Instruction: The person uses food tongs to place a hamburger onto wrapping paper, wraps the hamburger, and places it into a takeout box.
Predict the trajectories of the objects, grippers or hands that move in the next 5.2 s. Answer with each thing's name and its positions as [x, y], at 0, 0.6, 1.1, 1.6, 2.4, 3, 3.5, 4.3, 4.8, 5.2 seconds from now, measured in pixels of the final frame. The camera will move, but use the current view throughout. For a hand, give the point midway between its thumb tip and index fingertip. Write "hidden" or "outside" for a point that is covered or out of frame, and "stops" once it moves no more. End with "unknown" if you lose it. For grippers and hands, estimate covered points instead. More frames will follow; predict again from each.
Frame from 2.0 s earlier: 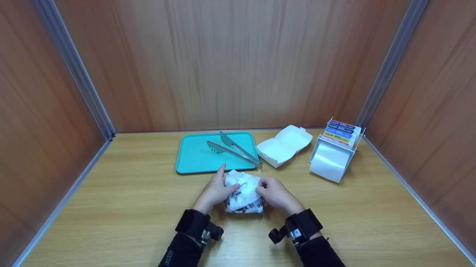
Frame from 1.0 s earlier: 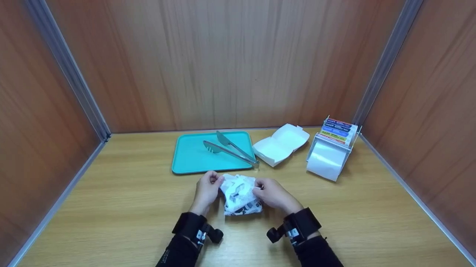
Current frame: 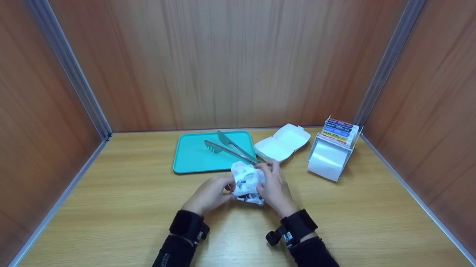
hamburger wrapped in white printed paper: [248, 183] [246, 184] [247, 184] [246, 185] [247, 185] [244, 188] [245, 191] [244, 190] [239, 191] [240, 191]
left hand: [231, 196] [226, 195] [226, 200] [225, 205] [229, 200] [225, 189] [237, 188] [247, 190] stops
right hand: [253, 179] [246, 182] [246, 182] [245, 184] [245, 184] [243, 186] [245, 182] [255, 188] stops

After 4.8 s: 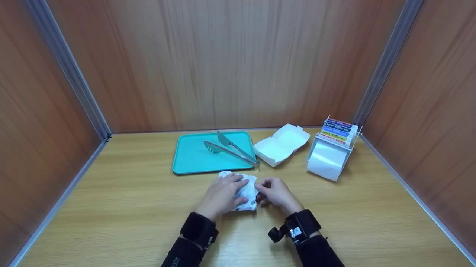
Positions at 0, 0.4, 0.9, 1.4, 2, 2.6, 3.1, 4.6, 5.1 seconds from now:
right hand: [253, 189] [251, 189] [251, 190] [268, 179] [340, 162] [335, 160] [332, 163] [337, 147] [345, 146]

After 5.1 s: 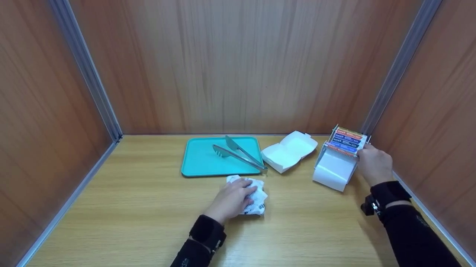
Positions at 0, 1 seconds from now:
right hand: [354, 155] [346, 141]

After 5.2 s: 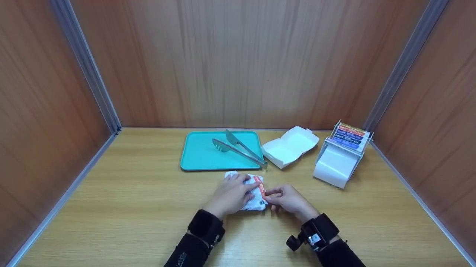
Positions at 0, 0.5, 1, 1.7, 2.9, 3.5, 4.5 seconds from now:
right hand: [261, 196] [261, 198] [259, 202] [253, 184] [251, 188] [278, 162] [283, 170]

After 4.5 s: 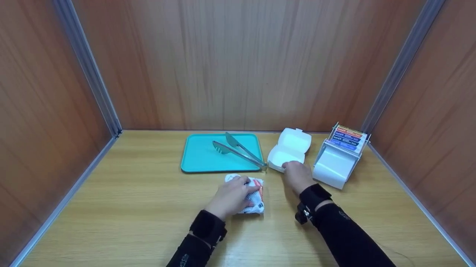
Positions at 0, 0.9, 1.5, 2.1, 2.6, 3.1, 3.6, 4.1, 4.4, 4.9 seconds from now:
hamburger wrapped in white printed paper: [245, 194] [228, 197] [201, 196] [202, 199] [207, 205] [206, 205] [203, 203] [236, 186] [259, 188] [259, 200]
white clamshell takeout box: [289, 151] [291, 174] [279, 189] [254, 188] [254, 189] [250, 196] stops
red-orange sticker label: [260, 188] [242, 189] [212, 183] [211, 184] [212, 189] [206, 189] [202, 186] [229, 171] hidden hidden
left hand: [254, 196] [236, 197] [212, 192] [211, 189] [203, 205] [197, 204] [199, 200] [228, 183] [249, 186] [251, 202]
right hand: [282, 171] [285, 203] [273, 224] [256, 224] [246, 216] [207, 203] [204, 201] [235, 186] [256, 188] [256, 200]

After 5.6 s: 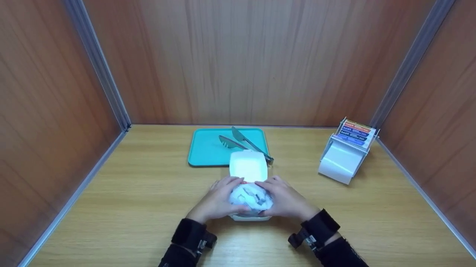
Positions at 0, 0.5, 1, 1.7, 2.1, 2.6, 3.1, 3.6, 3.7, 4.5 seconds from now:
left hand: [244, 194] [237, 195] [237, 195] [237, 201] [239, 199] [240, 200] stops
right hand: [253, 199] [262, 196] [260, 197] [257, 198] [258, 198] [257, 198] [260, 201] [259, 208] [257, 206] [263, 200]

